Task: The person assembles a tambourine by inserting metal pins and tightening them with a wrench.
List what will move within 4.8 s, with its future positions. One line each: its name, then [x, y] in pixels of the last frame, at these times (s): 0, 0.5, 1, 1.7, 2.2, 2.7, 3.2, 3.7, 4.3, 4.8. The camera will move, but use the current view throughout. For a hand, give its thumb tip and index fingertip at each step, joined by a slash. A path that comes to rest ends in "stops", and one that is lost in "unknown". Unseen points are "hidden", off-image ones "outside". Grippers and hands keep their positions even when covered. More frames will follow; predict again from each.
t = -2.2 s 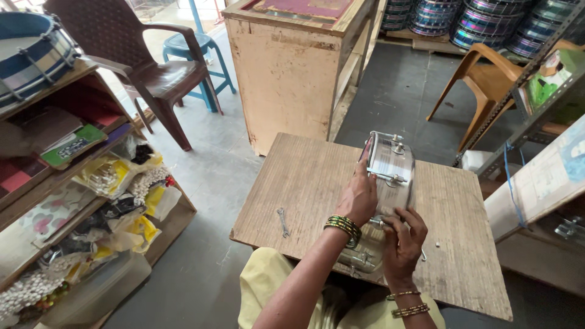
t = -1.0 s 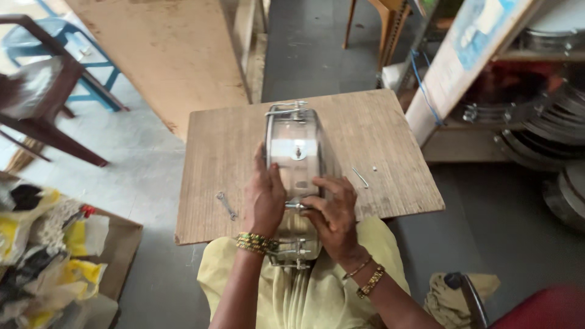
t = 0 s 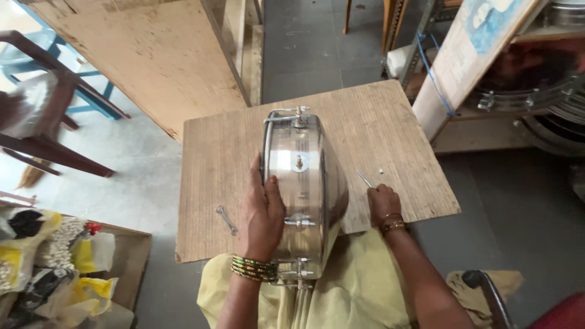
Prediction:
steel tambourine with colourful printed head: [300, 192] [299, 200] [298, 206] [292, 222] [289, 227] [295, 224] [289, 218] [291, 211] [298, 194] [304, 200]
hooked metal pin: [365, 180] [369, 165] [369, 118] [276, 175] [282, 180] [280, 178] [277, 176] [282, 175] [282, 159] [288, 158]
left hand: [271, 176]/[259, 152] [270, 179]/[256, 152] [269, 185]/[254, 157] [273, 195]/[257, 163] [271, 198]/[253, 163] [275, 196]/[258, 169] [273, 195]/[246, 158] [270, 192]/[246, 160] [268, 175]/[253, 148] [272, 173]/[256, 146]
right hand: [372, 197]/[370, 196] [370, 181]/[372, 176] [392, 105]/[392, 98] [250, 156]/[246, 145] [245, 165]/[248, 156] [251, 165]/[260, 158] [274, 159]/[273, 145] [382, 149]/[380, 142] [387, 174]/[391, 177] [380, 173]/[379, 167]

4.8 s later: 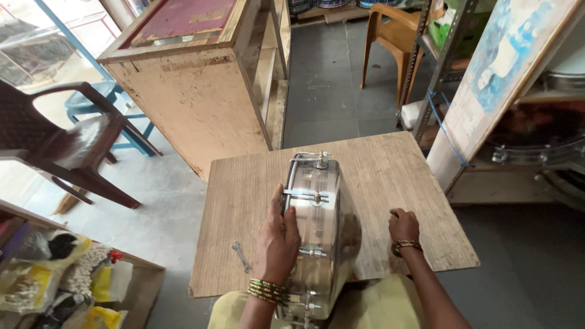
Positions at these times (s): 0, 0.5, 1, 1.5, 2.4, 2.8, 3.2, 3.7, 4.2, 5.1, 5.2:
steel tambourine with colourful printed head: [318, 233] [311, 240] [306, 242] [305, 241] [304, 242] [305, 244] [306, 244] [305, 245] stops
hooked metal pin: [305, 195] [300, 197] [297, 200] [298, 202] [295, 206] [296, 206] [293, 206] [292, 205] [290, 209] stops
small metal nut: hidden [323, 200] [320, 203] [320, 204] [317, 208] [319, 208] [316, 207] [309, 207] [317, 205] [309, 208] [310, 206]
left hand: [291, 207]/[278, 182] [286, 214]/[268, 188] [285, 217]/[265, 191] [287, 219]/[265, 191] [282, 220]/[262, 192] [284, 221]/[263, 195] [283, 222]/[263, 195] [282, 221]/[261, 196] [279, 226]/[259, 198] stops
right hand: [393, 215]/[392, 210] [327, 201]/[327, 192] [323, 206]/[324, 197] [323, 208]/[327, 200] [321, 206]/[328, 200] [322, 204]/[328, 199] [319, 207]/[323, 202] [316, 206]/[316, 197] [321, 201]/[324, 196] [314, 209]/[319, 200] [315, 203]/[321, 196]

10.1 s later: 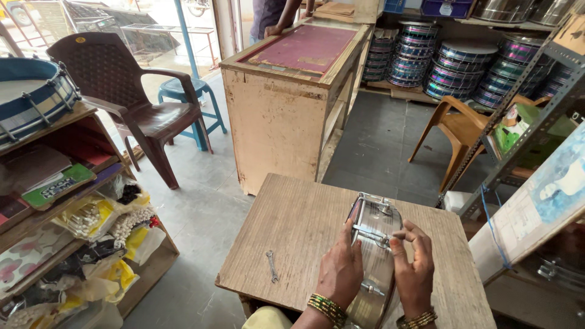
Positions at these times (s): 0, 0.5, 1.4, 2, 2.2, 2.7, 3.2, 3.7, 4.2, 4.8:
steel tambourine with colourful printed head: [373, 261] [373, 265] [372, 274] [376, 273] [376, 273] [375, 274] [377, 274] [376, 279] [376, 280] [372, 275]
left hand: [358, 244]/[348, 217] [359, 244]/[349, 218] [361, 249]/[350, 220] [362, 251]/[353, 224] [362, 251]/[352, 222] [361, 251]/[351, 224] [364, 249]/[352, 220] [364, 246]/[355, 228] [363, 247]/[353, 233] [357, 245]/[351, 224]

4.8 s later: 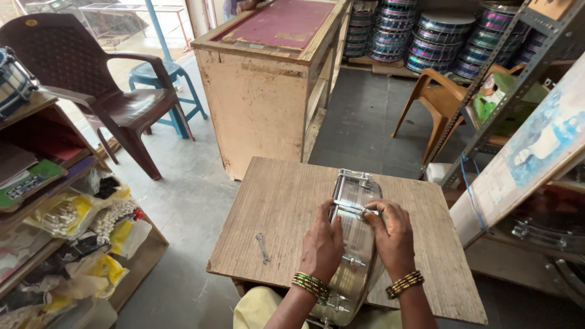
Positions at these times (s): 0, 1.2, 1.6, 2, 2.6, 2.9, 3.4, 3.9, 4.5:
steel tambourine with colourful printed head: [353, 245] [354, 246] [356, 242] [355, 239] [346, 239] [347, 237] [342, 228] [339, 222] [340, 223]
small open-ended wrench: [262, 249] [262, 249] [262, 249] [262, 249] [262, 249] [262, 249] [262, 249] [262, 255] [277, 281]
hooked metal pin: [350, 207] [352, 209] [354, 204] [353, 202] [367, 202] [377, 195] [375, 184] [359, 173] [358, 172]
left hand: [337, 219]/[331, 199] [340, 221]/[331, 195] [342, 218]/[332, 192] [342, 215]/[332, 190] [358, 214]/[346, 190] [368, 214]/[359, 182] [370, 199]/[363, 171] [352, 186]/[347, 163] [349, 190]/[345, 165]
right hand: [368, 213]/[371, 206] [368, 214]/[371, 210] [369, 214]/[374, 204] [367, 209]/[372, 203] [417, 248]/[417, 242] outside/[371, 326] [287, 307]/[290, 303] [282, 294]/[283, 291] [281, 295]/[281, 293]

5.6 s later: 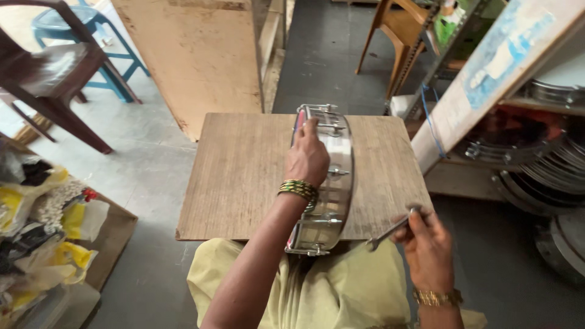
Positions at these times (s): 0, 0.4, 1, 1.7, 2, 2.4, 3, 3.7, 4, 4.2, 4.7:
steel tambourine with colourful printed head: [322, 181] [323, 182] [316, 179] [312, 183] [311, 186] [316, 188] [317, 186] [313, 184] stops
small open-ended wrench: [393, 228] [383, 204] [408, 167] [374, 193] [376, 192] [388, 197] [373, 179] [356, 167] [362, 162] [360, 197] [349, 172]
hooked metal pin: [327, 126] [328, 129] [320, 120] [313, 121] [313, 126] [320, 127] [326, 134] [321, 136] [317, 143] stops
left hand: [314, 141]/[314, 119] [316, 144]/[317, 121] [306, 139]/[307, 115] [300, 137]/[298, 116] [299, 141]/[298, 123] [305, 147]/[307, 121] [313, 148]/[312, 122] [309, 155]/[307, 127] [303, 160]/[302, 133] stops
right hand: [412, 216]/[406, 211] [401, 198]/[399, 195] [434, 170]/[435, 171] [379, 195]/[372, 193] [378, 192]/[374, 192] [399, 185]/[389, 186] [383, 175]/[396, 159] [358, 151]/[358, 147] [361, 147]/[361, 141] [353, 196]/[361, 188] [347, 155]/[348, 148]

